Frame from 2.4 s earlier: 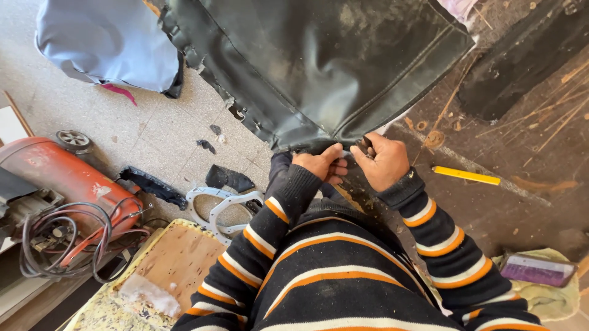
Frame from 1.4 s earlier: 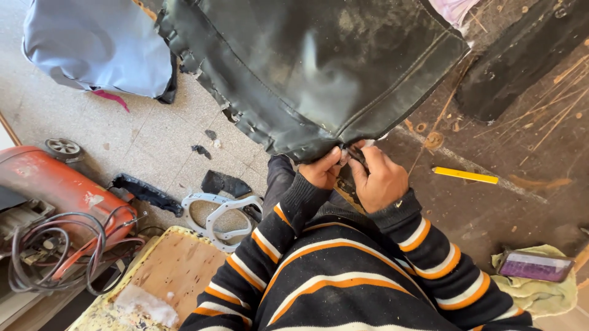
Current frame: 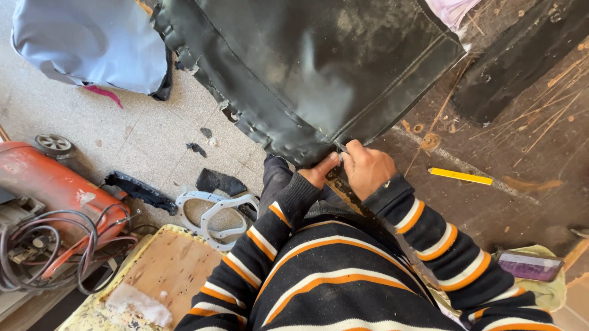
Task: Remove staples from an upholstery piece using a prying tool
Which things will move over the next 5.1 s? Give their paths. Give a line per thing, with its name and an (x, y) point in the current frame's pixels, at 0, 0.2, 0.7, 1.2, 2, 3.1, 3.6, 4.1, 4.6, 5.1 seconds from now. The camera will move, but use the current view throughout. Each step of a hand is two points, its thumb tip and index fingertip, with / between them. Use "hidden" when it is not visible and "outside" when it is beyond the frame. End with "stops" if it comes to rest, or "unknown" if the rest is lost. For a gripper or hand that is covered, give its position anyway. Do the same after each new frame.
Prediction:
black leather upholstery cover: (311, 59) (306, 59) (308, 57) (301, 54) (296, 51) (298, 50) (300, 50) (309, 31) (306, 32) (306, 26)
small metal snips: (341, 148) (356, 141) (342, 116) (323, 122) (326, 127) (309, 142) stops
left hand: (346, 157)/(339, 151) (332, 153)/(339, 157) (306, 148)/(313, 159) (268, 147)/(272, 163) (293, 140)/(292, 141) (299, 141)/(299, 142) (301, 141)/(301, 141) (303, 134)/(305, 136) stops
right hand: (344, 156)/(352, 150) (346, 145)/(354, 139) (336, 118)/(341, 119) (318, 129)/(326, 124) (319, 132)/(326, 127) (309, 149)/(320, 145) (310, 150)/(322, 149) (310, 146)/(322, 147) stops

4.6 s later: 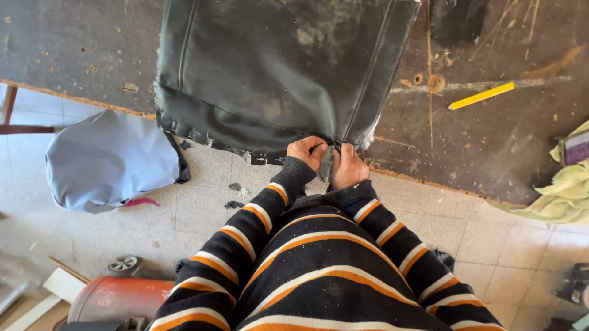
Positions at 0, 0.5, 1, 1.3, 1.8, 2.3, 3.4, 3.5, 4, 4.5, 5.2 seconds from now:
black leather upholstery cover: (281, 63) (278, 58) (280, 50) (279, 56) (278, 57) (279, 59) (287, 46) (285, 49) (274, 50) (278, 49) (279, 47)
small metal snips: (337, 146) (335, 143) (345, 118) (327, 138) (324, 139) (321, 136) (330, 101) (324, 115) (303, 142) (305, 141) (320, 116)
left hand: (325, 144)/(327, 144) (325, 146)/(328, 144) (291, 138)/(293, 138) (290, 138)/(294, 141) (294, 143)/(297, 145) (304, 147)/(306, 146) (292, 141)/(289, 141) stops
right hand: (333, 150)/(342, 148) (333, 149)/(342, 146) (341, 122)/(351, 121) (322, 141)/(332, 139) (320, 145)/(330, 139) (320, 142)/(328, 142) (325, 105)/(329, 106) (320, 118)/(323, 114) (298, 146)/(308, 147) (301, 146)/(311, 145) (313, 121)/(322, 121)

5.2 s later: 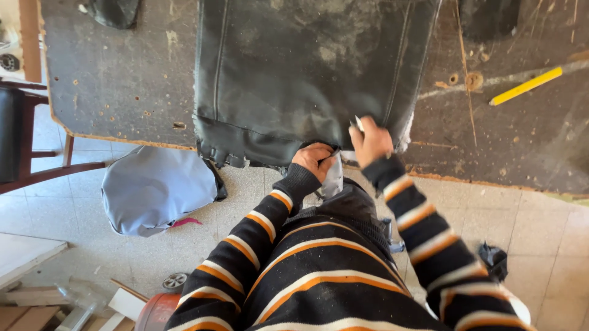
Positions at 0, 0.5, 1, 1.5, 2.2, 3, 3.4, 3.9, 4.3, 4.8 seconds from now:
black leather upholstery cover: (311, 64) (306, 65) (304, 67) (304, 67) (301, 66) (301, 70) stops
small metal snips: (357, 124) (347, 141) (333, 148) (329, 144) (336, 121) (321, 146) (333, 121) (312, 149) (307, 147) (310, 137)
left hand: (335, 156)/(333, 155) (313, 157)/(310, 160) (314, 164)/(312, 166) (317, 166)/(315, 168) (313, 152)/(313, 148) (314, 152)/(314, 147) (308, 155)/(309, 150) (287, 155)/(287, 152) (292, 163)/(292, 159) (294, 160)/(295, 159)
right hand: (350, 130)/(359, 128) (342, 144)/(349, 139) (332, 155)/(340, 148) (329, 152)/(337, 146) (332, 128)/(339, 127) (319, 151)/(328, 144) (330, 129)/(338, 125) (311, 152)/(320, 146) (306, 153)/(314, 145) (309, 143)/(317, 142)

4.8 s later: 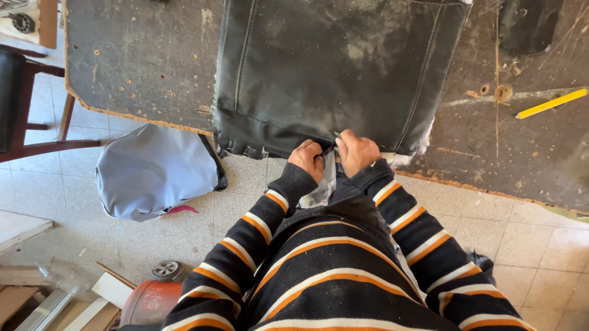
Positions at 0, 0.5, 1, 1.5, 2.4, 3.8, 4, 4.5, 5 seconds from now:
black leather upholstery cover: (336, 66) (337, 64) (333, 65) (332, 67) (325, 68) (332, 61) (332, 57) (332, 63) (321, 68)
small metal snips: (338, 135) (353, 110) (323, 142) (315, 138) (303, 140) (297, 137) (301, 133) (312, 105) (278, 139)
left hand: (320, 156)/(321, 155) (306, 146)/(303, 145) (306, 146)/(308, 140) (308, 145)/(308, 139) (293, 144)/(289, 141) (292, 142)/(292, 136) (291, 143)/(291, 137) (257, 139)/(252, 142) (269, 138)/(272, 134)
right hand: (337, 141)/(344, 141) (347, 113)/(354, 116) (320, 146)/(330, 142) (314, 143)/(323, 139) (301, 143)/(311, 138) (302, 141)/(305, 135) (305, 135)/(312, 132) (306, 105)/(313, 110) (275, 142)/(287, 141)

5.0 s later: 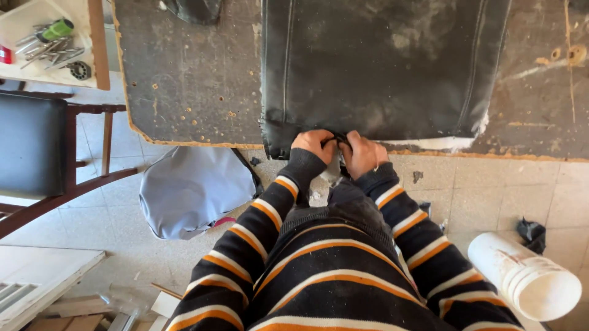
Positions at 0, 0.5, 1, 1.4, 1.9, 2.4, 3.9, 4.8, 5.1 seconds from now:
black leather upholstery cover: (381, 60) (381, 56) (381, 53) (370, 53) (373, 54) (373, 54) (366, 56) (364, 59) (360, 60)
small metal snips: (342, 140) (340, 135) (344, 134) (344, 101) (327, 136) (322, 135) (302, 134) (290, 136) (286, 134)
left hand: (333, 140)/(332, 136) (332, 140)/(333, 134) (330, 139)/(332, 134) (305, 141)/(304, 142) (318, 139)/(316, 135) (317, 139)/(316, 134) (299, 140)/(298, 137) (281, 140)/(281, 136) (282, 140)/(281, 135)
right hand: (340, 144)/(351, 141) (338, 141)/(349, 136) (344, 135)/(353, 131) (341, 105)/(347, 104) (326, 143)/(336, 137) (325, 140)/(332, 135) (309, 140)/(313, 134) (292, 142)/(299, 134) (288, 140)/(295, 131)

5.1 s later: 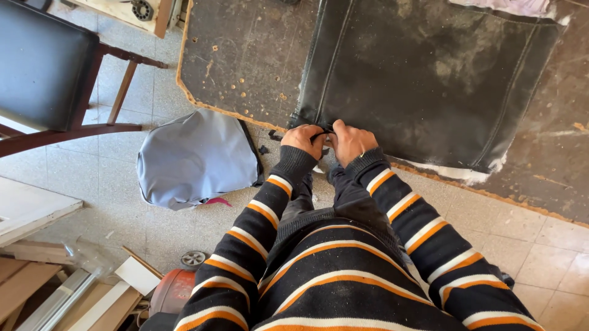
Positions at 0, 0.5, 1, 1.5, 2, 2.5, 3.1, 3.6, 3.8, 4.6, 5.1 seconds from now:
black leather upholstery cover: (425, 81) (424, 80) (424, 78) (420, 77) (418, 77) (417, 76) (419, 74) (413, 75) (411, 75) stops
small metal snips: (329, 131) (339, 113) (334, 117) (311, 125) (308, 126) (310, 120) (312, 113) (301, 121) (300, 121) (299, 120) (319, 101)
left hand: (323, 136)/(323, 131) (322, 135)/(322, 131) (306, 134)/(300, 126) (302, 129)/(301, 125) (301, 127)/(301, 124) (302, 126)/(300, 124) (295, 125)/(290, 124) (294, 125)/(293, 121) (293, 125)/(293, 122) (294, 125)/(295, 123) (288, 128)/(287, 125)
right hand: (330, 137)/(338, 131) (336, 121)/(345, 120) (330, 123)/(338, 118) (311, 131)/(319, 124) (312, 132)/(319, 125) (322, 116)/(334, 118) (309, 116)/(317, 112) (303, 128)/(310, 120) (302, 128)/(310, 119) (300, 127)/(310, 124) (315, 105)/(324, 106)

